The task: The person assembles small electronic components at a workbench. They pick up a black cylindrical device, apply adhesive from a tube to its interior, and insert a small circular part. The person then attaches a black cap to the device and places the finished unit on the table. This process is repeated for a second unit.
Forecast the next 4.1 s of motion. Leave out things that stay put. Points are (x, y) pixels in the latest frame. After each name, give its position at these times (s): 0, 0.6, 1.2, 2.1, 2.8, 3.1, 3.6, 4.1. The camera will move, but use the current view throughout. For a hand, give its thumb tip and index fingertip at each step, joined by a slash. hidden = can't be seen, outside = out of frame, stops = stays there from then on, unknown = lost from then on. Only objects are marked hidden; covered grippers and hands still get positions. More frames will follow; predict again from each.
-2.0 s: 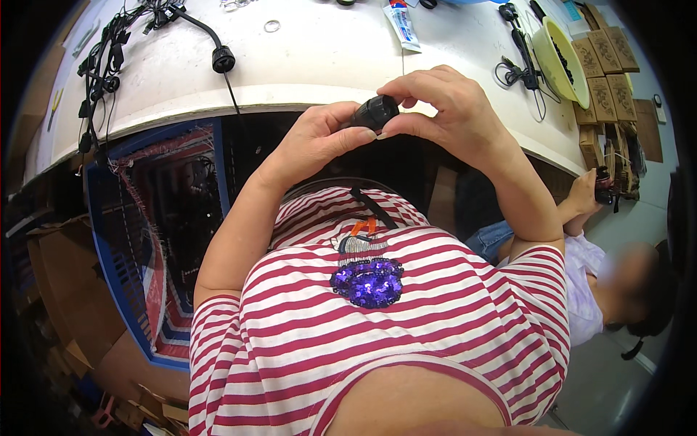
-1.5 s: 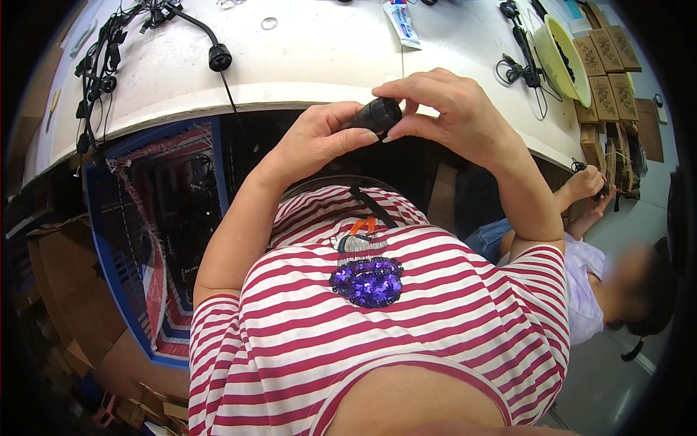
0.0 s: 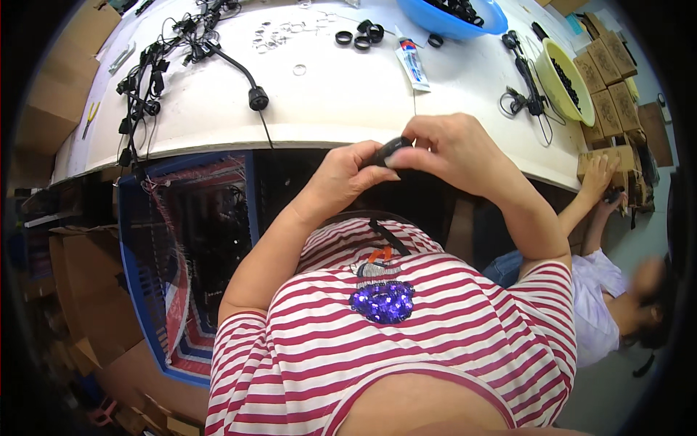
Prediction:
black gooseneck lamp with cord: (389, 152) (336, 91) (598, 103) (528, 71) (521, 52) stops
black gooseneck lamp with cord: (248, 78) (248, 78) (248, 78) (248, 78) (242, 70) (251, 50) (245, 62) (238, 61)
left hand: (391, 172)/(389, 163) (340, 102)/(366, 106) (307, 120)/(331, 102) (341, 138)/(354, 122) (344, 184)/(356, 187) (235, 122)/(240, 117) (127, 112)/(121, 116) (106, 100)/(108, 99)
right hand: (402, 161)/(413, 139) (378, 186)/(380, 164) unknown

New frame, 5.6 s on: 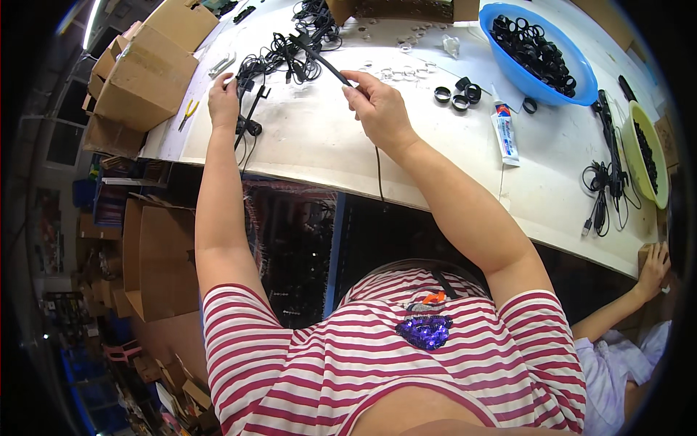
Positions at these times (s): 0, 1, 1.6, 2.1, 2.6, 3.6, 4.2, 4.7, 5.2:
black gooseneck lamp with cord: (346, 82) (341, 77) (340, 77) (309, 123) (311, 118) (341, 64) (336, 71) (353, 72) (349, 76)
coiled black USB cable: hidden (289, 83) (294, 116) (299, 146) (307, 127) (196, 57) (195, 72) (299, 97) (322, 150)
left hand: (235, 81)/(231, 75) (297, 87)/(284, 74) (241, 48)/(240, 47) (316, 123)/(331, 108) (311, 103)/(320, 84) (178, 60)/(172, 60) (180, 86)/(173, 87) (279, 101)/(273, 86) (283, 137)/(291, 127)
right hand: (347, 92)/(344, 82) (345, 93)/(338, 71) (341, 95)/(331, 74) (321, 134)/(304, 122) (327, 126)/(314, 117) (352, 74)/(343, 68) (346, 83)/(339, 73) (357, 78)/(354, 76) (355, 83)/(354, 80)

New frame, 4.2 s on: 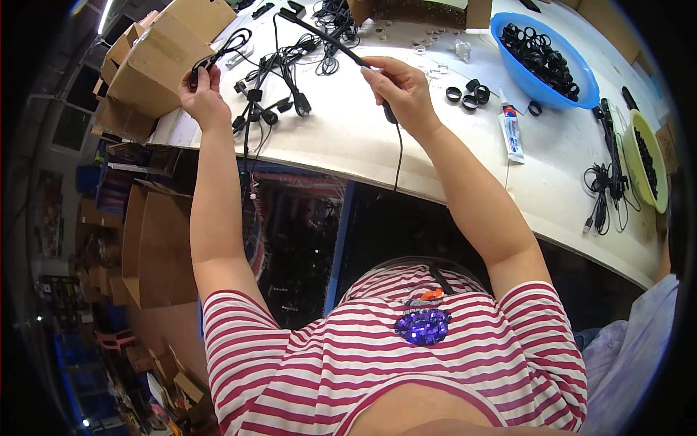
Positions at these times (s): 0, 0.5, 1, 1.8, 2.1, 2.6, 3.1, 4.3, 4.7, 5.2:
black gooseneck lamp with cord: (359, 61) (371, 66) (368, 69) (361, 63) (333, 129) (395, 177) (405, 207) (339, 215) (389, 229) (434, 256)
coiled black USB cable: (220, 54) (321, 83) (339, 134) stops
left hand: (202, 68)/(194, 69) (299, 88)/(295, 74) (299, 125)/(307, 116) (185, 116)/(197, 111) (316, 198)/(322, 194) (388, 184)/(411, 168) (343, 195)/(386, 170) (319, 223)/(342, 176) (387, 242)/(400, 208) (420, 257)/(422, 227)
right hand: (366, 74)/(359, 65) (375, 73)/(371, 71) (372, 77)/(371, 75) (359, 79)/(359, 70) (342, 131)/(336, 120) (417, 227)/(410, 232) (435, 260)/(430, 267) (449, 254)/(451, 251) (449, 252)/(453, 237) (428, 245)/(429, 238)

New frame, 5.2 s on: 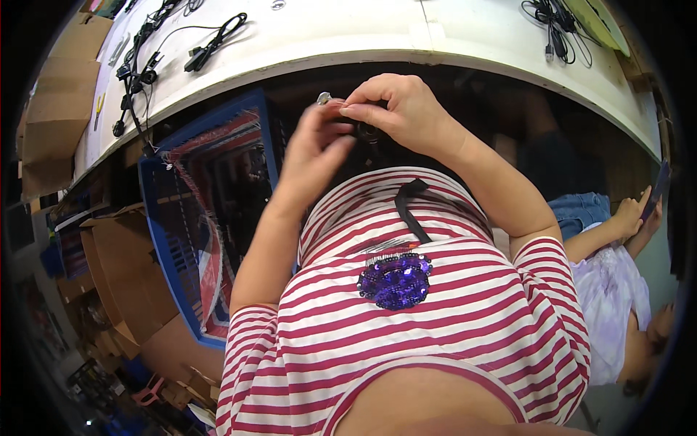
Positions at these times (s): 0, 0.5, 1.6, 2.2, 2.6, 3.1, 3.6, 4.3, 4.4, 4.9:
black gooseneck lamp with cord: (368, 129) (378, 145) (403, 142) (392, 136) hidden hidden hidden (361, 112) (360, 101) (299, 71)
left hand: (353, 138)/(342, 102) (333, 124)/(334, 114) (361, 124)/(364, 122) (351, 103)/(360, 108) (357, 109)/(356, 116) (353, 104)/(352, 114) (353, 109)/(351, 122) (383, 126)/(368, 84) (376, 112)/(370, 80) (324, 64)/(322, 60)
right hand: (351, 111)/(351, 107) (362, 126)/(359, 128) (383, 113)/(381, 120) (379, 118)/(372, 113) (383, 114)/(378, 105) (379, 116)/(373, 107) (375, 121)/(369, 113) (371, 93)/(371, 92) (378, 83)/(382, 82) (396, 67)/(382, 52)

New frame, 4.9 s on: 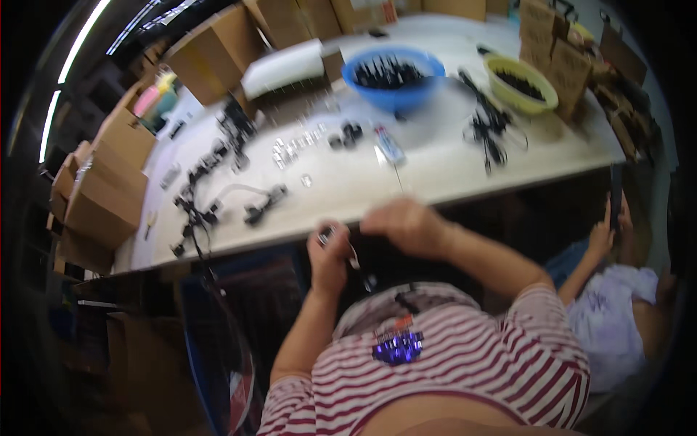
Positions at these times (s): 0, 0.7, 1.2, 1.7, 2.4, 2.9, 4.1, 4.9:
black gooseneck lamp with cord: (329, 237) (334, 218) (347, 219) (359, 226) stops
white and blue glue tube: (389, 146) (370, 164) (366, 190) (379, 198) (383, 207) (383, 196) (386, 227) (386, 232)
left hand: (343, 232)/(341, 228) (357, 215)/(351, 207) (370, 216)/(366, 214) (382, 227)/(377, 226) (385, 223)/(379, 215) (378, 217)/(374, 207) (380, 225)/(376, 216) (379, 228)/(375, 220)
right hand: (384, 228)/(375, 222) (378, 166)/(383, 168) (367, 209)/(364, 201) (376, 203)/(374, 202) (381, 193)/(385, 201) (392, 181)/(388, 184) (377, 214)/(386, 218) (377, 219)/(391, 222)

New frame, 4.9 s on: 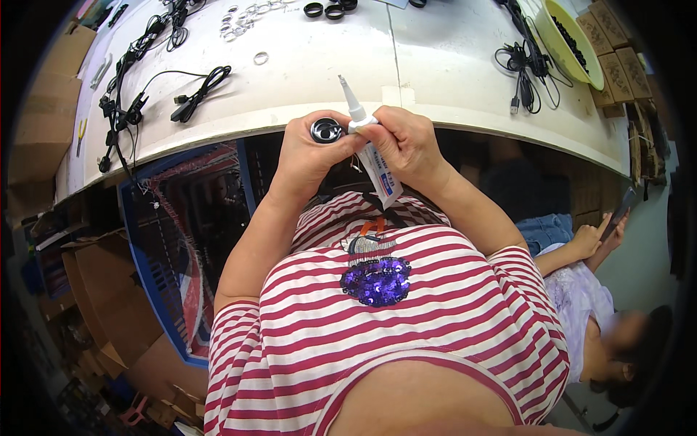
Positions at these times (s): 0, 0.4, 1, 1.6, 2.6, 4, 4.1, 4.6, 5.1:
black gooseneck lamp with cord: (327, 131) (320, 123) (317, 138) (317, 138) (313, 127) (318, 99) (320, 100) (330, 112) (325, 117)
white and blue glue tube: (375, 158) (415, 137) (417, 166) (383, 172) (401, 98) (400, 31) stops
left hand: (361, 142)/(357, 128) (347, 130)/(334, 112) (350, 146)/(342, 139) (346, 146)/(346, 133) (338, 144)/(334, 115) (338, 115)/(330, 73) (341, 117)/(334, 74) (352, 136)/(347, 84) (351, 141)/(339, 96)
right hand: (361, 129)/(379, 135) (404, 96)/(391, 121) (387, 123)/(399, 160) (354, 133)/(357, 165) (376, 60)/(374, 82) (350, 170)/(353, 168) (345, 173)/(349, 173) (348, 183)/(349, 183) (354, 176)/(354, 177)

